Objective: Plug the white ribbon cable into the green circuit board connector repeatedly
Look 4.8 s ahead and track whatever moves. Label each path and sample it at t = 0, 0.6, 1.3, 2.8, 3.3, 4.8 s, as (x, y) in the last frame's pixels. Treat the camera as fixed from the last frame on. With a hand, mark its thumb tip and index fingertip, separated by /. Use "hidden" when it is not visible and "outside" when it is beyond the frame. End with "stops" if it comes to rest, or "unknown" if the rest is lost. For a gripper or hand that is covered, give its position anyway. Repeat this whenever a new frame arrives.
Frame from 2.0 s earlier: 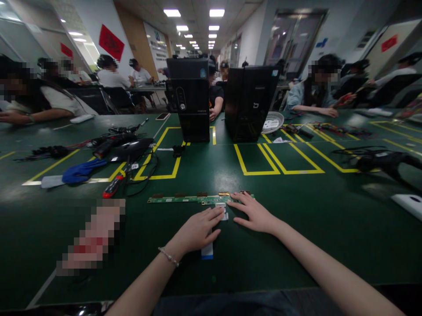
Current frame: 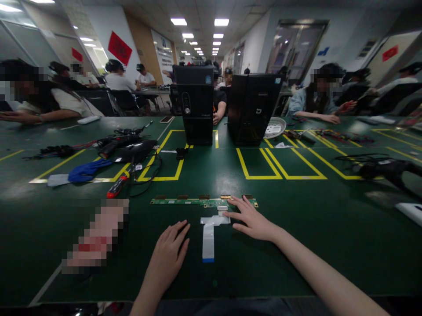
long green circuit board: (204, 201) (212, 204) (283, 209) (361, 206) (363, 205) (365, 206)
white ribbon cable with blue tip: (209, 233) (212, 234) (263, 218) (335, 204) (337, 200) (338, 207)
right hand: (233, 227)/(223, 214) (239, 241)/(229, 217) (286, 243)/(285, 223) (360, 227)/(365, 218) (362, 217)/(364, 213) (362, 218)/(360, 216)

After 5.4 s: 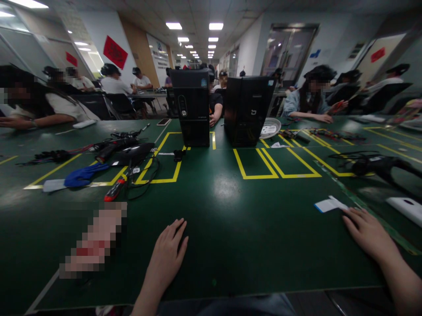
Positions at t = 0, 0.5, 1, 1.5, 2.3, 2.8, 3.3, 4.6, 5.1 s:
long green circuit board: (356, 203) (356, 203) (356, 203) (356, 203) (356, 203) (356, 203) (355, 205) hidden (233, 196)
white ribbon cable with blue tip: (331, 205) (287, 217) (200, 246) (207, 237) (209, 236) stops
left hand: (185, 237)/(187, 222) (185, 237)/(187, 223) (185, 237)/(188, 223) (200, 247)/(208, 234) (205, 247)/(213, 235) stops
right hand: (346, 216)/(344, 211) (300, 230)/(294, 218) (220, 252)/(207, 238) (215, 254)/(201, 242) unknown

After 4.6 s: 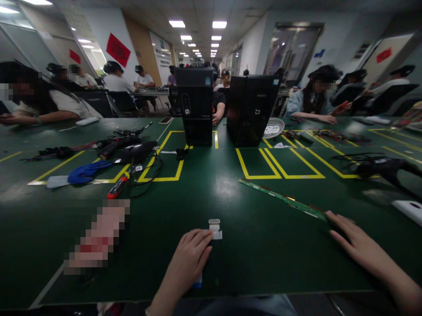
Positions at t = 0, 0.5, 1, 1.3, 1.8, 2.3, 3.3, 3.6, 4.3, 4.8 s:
long green circuit board: hidden (237, 196) (216, 196) (212, 200) (206, 205) stops
white ribbon cable with blue tip: (214, 235) (214, 235) (214, 234) (216, 235) (226, 232) (208, 232) (209, 225) stops
left hand: (208, 247)/(215, 235) (208, 246)/(215, 234) (209, 247)/(216, 234) (210, 250)/(218, 236) (226, 250)/(229, 232) (231, 247)/(233, 229) (237, 241)/(232, 219) (239, 244)/(232, 220) (239, 242)/(231, 219) (236, 238)/(231, 218)

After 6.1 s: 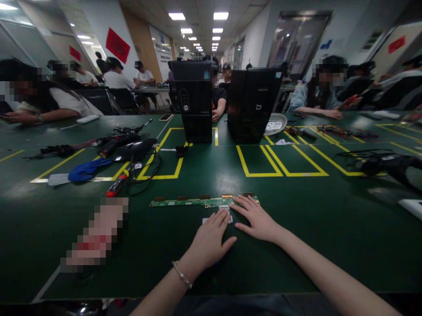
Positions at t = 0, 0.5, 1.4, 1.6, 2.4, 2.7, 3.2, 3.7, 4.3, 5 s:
long green circuit board: hidden hidden (206, 204) (205, 203) (204, 203) (215, 205) (279, 202) (322, 202) (355, 204) (361, 201)
white ribbon cable with blue tip: (208, 222) (208, 222) (212, 234) (212, 234) (212, 234) (220, 237) (272, 223) (306, 209) (325, 200) (334, 197)
left hand: (236, 238)/(232, 215) (238, 235)/(231, 214) (201, 226)/(200, 209) (185, 232)/(187, 218) stops

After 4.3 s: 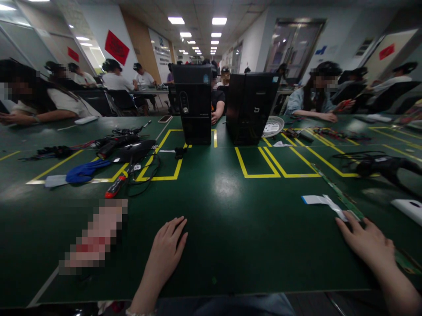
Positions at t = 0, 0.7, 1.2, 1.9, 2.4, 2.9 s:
long green circuit board: (349, 204) (355, 201) stops
white ribbon cable with blue tip: (322, 200) (330, 198) (332, 203) (338, 216) (281, 220) (201, 246)
right hand: (338, 216)/(347, 213) (348, 214)/(355, 209) (349, 212)/(354, 212) (348, 219)/(345, 214) (288, 232)/(284, 215) (206, 270)/(202, 236)

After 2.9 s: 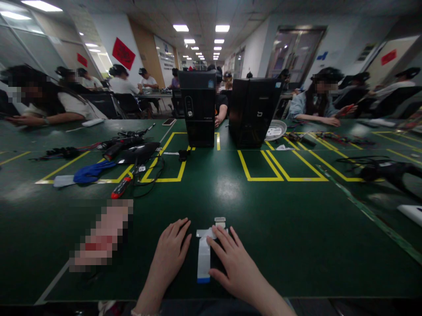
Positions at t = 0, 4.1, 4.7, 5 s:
long green circuit board: (363, 207) (313, 202) (234, 191) (218, 194)
white ribbon cable with blue tip: (205, 248) (193, 256) stops
right hand: (210, 272)/(206, 238) (346, 223)/(351, 215) (260, 215)/(262, 199) (245, 220)/(248, 202)

